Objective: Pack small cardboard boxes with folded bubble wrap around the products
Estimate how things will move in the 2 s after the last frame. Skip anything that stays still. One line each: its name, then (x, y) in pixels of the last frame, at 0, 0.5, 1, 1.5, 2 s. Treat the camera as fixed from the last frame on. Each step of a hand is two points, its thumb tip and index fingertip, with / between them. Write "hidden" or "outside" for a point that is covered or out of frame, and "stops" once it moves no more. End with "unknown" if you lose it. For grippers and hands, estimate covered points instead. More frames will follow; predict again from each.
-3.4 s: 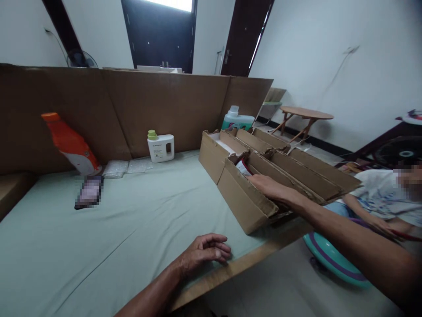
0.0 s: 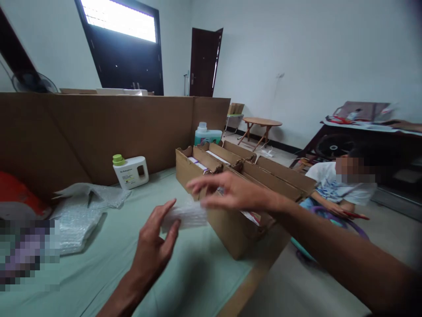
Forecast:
folded clear bubble wrap: (186, 216) (103, 205) (105, 201) stops
folded clear bubble wrap: hidden hidden hidden (188, 206) (144, 229)
left hand: (172, 221)/(167, 200) (96, 213)/(91, 207) (117, 216)/(113, 205) (178, 208)/(179, 189) (148, 233)/(146, 225)

